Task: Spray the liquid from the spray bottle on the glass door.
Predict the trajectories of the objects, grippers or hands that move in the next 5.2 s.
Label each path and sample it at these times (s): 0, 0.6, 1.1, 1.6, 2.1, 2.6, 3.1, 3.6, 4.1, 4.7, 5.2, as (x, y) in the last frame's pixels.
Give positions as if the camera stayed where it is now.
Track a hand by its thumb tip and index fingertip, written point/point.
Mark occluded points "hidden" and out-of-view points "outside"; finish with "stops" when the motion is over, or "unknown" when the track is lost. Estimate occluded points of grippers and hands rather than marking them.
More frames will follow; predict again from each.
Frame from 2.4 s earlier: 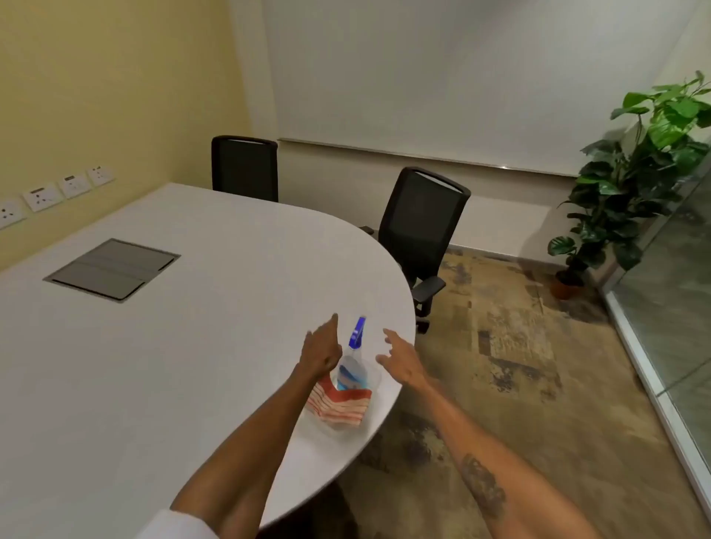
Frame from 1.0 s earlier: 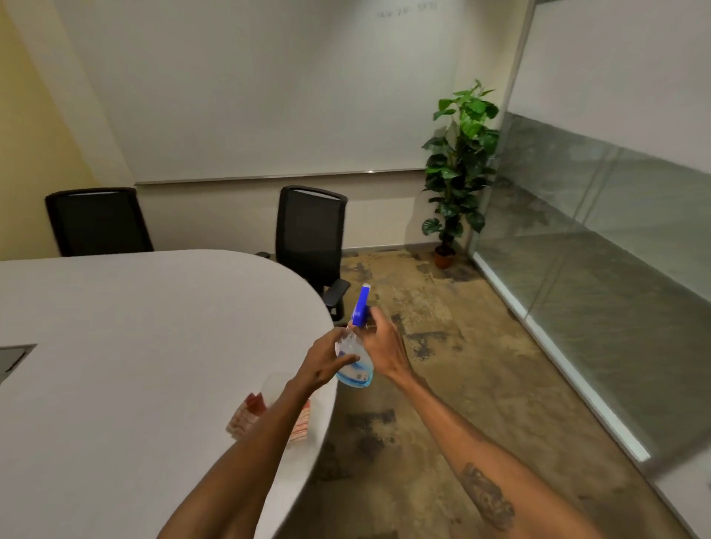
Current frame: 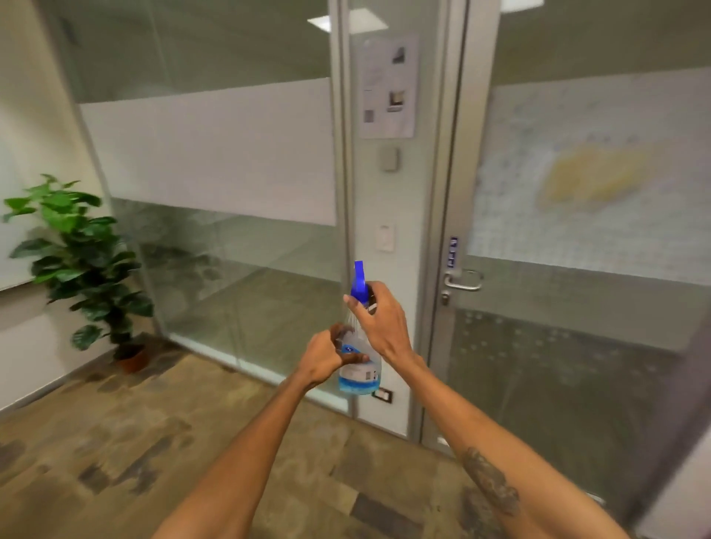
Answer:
clear spray bottle with blue nozzle: (359, 339) (502, 267) (575, 245) (619, 216) (622, 207) (619, 207) (614, 205) (603, 202) (569, 202) (547, 207) (540, 215)
left hand: (367, 359)/(353, 337) (508, 278)/(494, 269) (581, 251)/(573, 240) (626, 222)/(613, 214) (626, 211)/(614, 205) (621, 213)/(611, 206) (617, 212)/(608, 206) (604, 208)/(597, 202) (573, 206)/(565, 201) (549, 211)/(543, 207) (543, 221)/(538, 215)
right hand: (348, 295)/(359, 294) (499, 217)/(510, 222) (581, 189)/(587, 194) (620, 162)/(615, 171) (625, 157)/(622, 165) (622, 156)/(621, 162) (619, 155)/(615, 161) (611, 150)/(603, 161) (572, 154)/(566, 164) (549, 159)/(546, 167) (538, 171)/(539, 175)

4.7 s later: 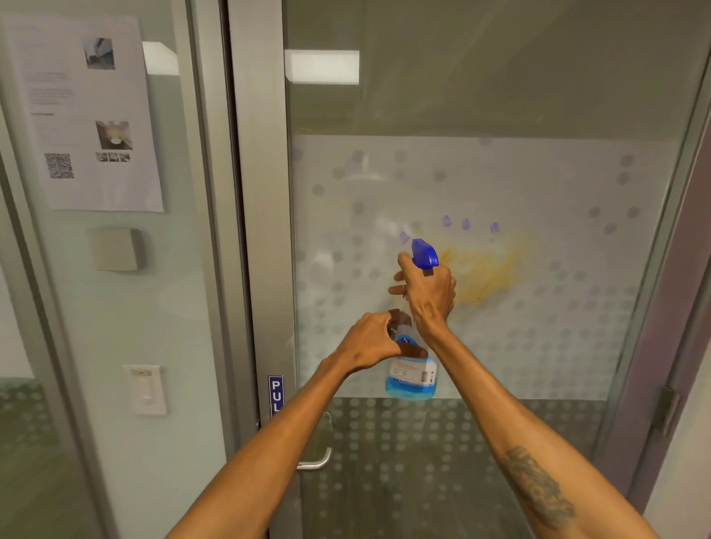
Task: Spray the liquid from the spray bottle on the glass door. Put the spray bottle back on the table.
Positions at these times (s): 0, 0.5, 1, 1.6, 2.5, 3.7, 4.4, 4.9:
clear spray bottle with blue nozzle: (413, 331) (404, 348) (404, 395) outside hidden hidden hidden hidden
left hand: (419, 344)/(407, 329) (414, 364)/(402, 344) (416, 414)/(393, 385) outside/(304, 484) unknown
right hand: (405, 256)/(402, 269) (392, 278)/(395, 284) (390, 344)/(401, 352) (287, 480)/(316, 478) unknown

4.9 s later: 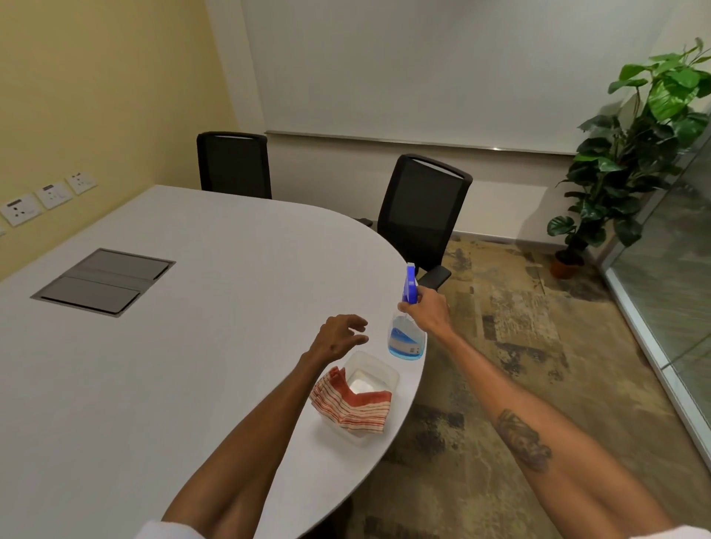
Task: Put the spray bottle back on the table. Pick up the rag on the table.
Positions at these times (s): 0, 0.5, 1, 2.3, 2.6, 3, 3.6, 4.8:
clear spray bottle with blue nozzle: (408, 321) (401, 335) (401, 346) (407, 344) (407, 344) (407, 344) (407, 344) hidden
red and white striped rag: (351, 405) (351, 405) (351, 405) (351, 401) (349, 386) (398, 383) outside hidden
left hand: (368, 338)/(364, 325) (360, 365)/(358, 355) (341, 368)/(338, 353) (330, 373)/(318, 369) (324, 386)/(319, 370) (390, 349)/(393, 345) outside unknown
right hand: (401, 303)/(410, 299) (399, 324)/(407, 320) (398, 333)/(407, 330) (383, 385)/(389, 395) (376, 359)/(378, 361) (405, 343)/(399, 345) outside unknown

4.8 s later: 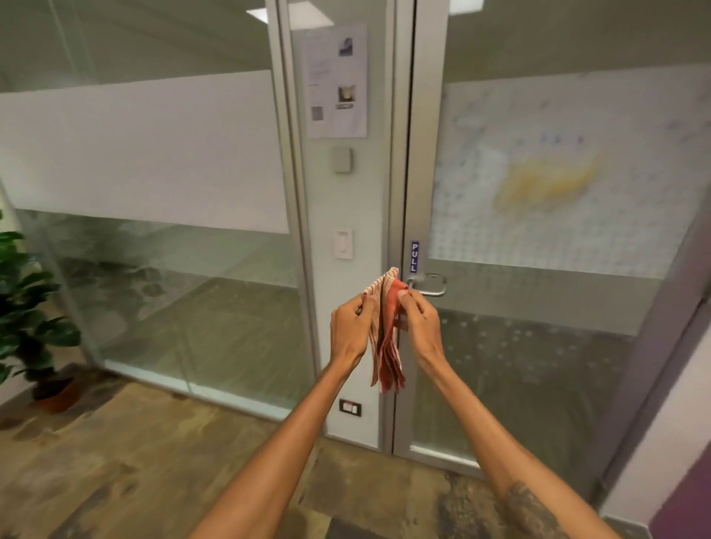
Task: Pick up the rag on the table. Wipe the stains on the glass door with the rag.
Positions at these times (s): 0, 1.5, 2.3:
red and white striped rag: (387, 327) (563, 259) (611, 189)
left hand: (373, 294)/(374, 318) (531, 230)/(532, 228) (485, 156)/(480, 138)
right hand: (400, 294)/(388, 298) (593, 211)/(582, 209) (626, 139)/(625, 143)

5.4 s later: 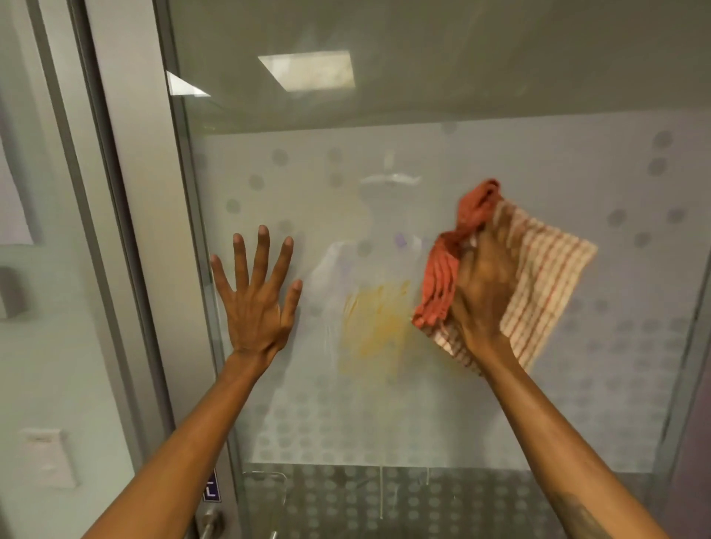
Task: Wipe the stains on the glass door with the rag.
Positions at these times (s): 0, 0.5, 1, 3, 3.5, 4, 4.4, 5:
red and white striped rag: hidden (497, 289) (364, 375) (399, 333) (399, 305) (398, 273) (355, 352) (399, 435)
left hand: (295, 279)/(277, 238) (279, 275)/(265, 237) (278, 275)/(264, 237) (267, 277)/(259, 241) (268, 276)/(258, 241) (266, 278)/(252, 241) (263, 277)/(249, 241) (267, 284)/(246, 251)

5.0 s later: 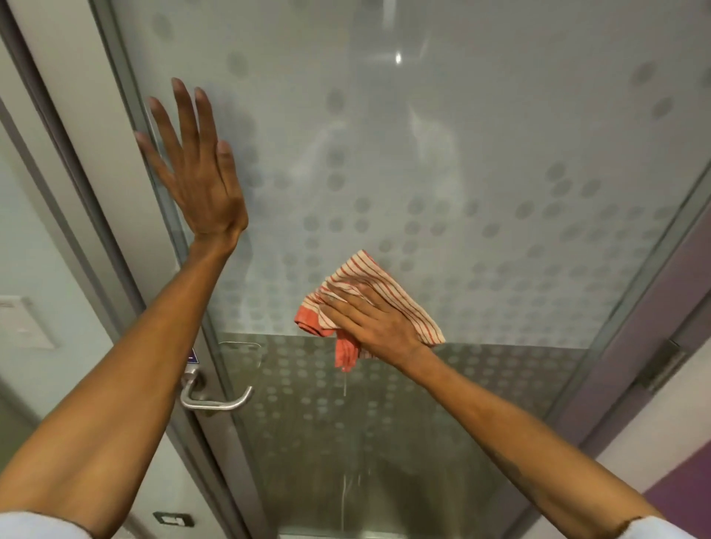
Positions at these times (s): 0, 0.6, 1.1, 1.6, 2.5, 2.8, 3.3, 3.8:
red and white striped rag: (364, 310) (429, 266) (347, 356) (360, 408) (547, 281) (366, 249) (499, 187) (539, 173)
right hand: (347, 309)/(326, 293) (396, 262)/(399, 234) (337, 365)/(318, 353) (353, 421)/(330, 414) (536, 271)/(547, 233) (348, 238)/(335, 213) (504, 177)/(518, 136) (525, 147)/(528, 111)

